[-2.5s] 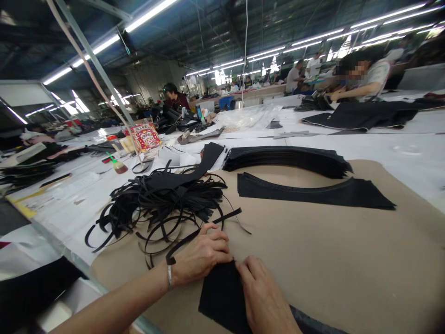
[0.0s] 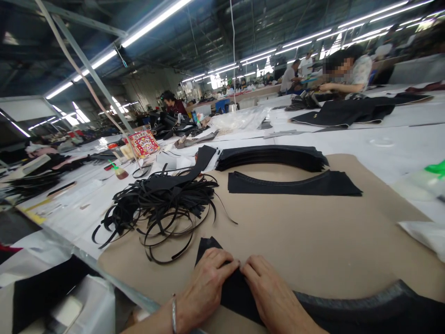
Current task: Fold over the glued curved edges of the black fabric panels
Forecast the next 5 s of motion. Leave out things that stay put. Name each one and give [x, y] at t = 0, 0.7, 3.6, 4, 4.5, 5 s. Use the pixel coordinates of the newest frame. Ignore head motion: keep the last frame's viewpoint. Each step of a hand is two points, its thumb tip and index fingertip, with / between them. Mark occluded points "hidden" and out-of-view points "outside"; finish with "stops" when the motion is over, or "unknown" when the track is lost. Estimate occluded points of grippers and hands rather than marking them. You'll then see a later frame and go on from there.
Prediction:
curved black fabric panel: [302, 311] [323, 316] [290, 332] outside outside outside
left hand: [227, 270]/[242, 265] [227, 280]/[250, 271] [270, 318]/[286, 304] [268, 315]/[293, 309] [275, 331]/[311, 322] outside/[332, 330]
right hand: [254, 279]/[238, 278] [267, 288]/[258, 291] unknown

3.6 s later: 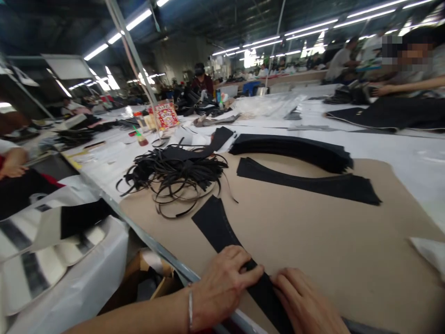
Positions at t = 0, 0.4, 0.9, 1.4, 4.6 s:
curved black fabric panel: [263, 289] [273, 300] [280, 309] [293, 318] [281, 296]
left hand: [249, 276]/[266, 270] [248, 274]/[271, 275] [251, 286]/[284, 288] [279, 298]/[301, 299] outside

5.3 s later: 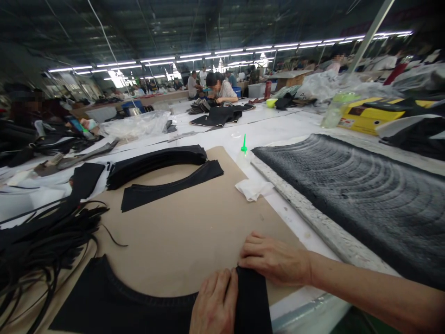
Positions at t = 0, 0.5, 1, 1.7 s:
left hand: [219, 294]/[234, 273] [226, 284]/[239, 266] stops
right hand: [248, 265]/[241, 269] [252, 270]/[241, 267] [256, 266]/[246, 269] [274, 283]/[240, 265]

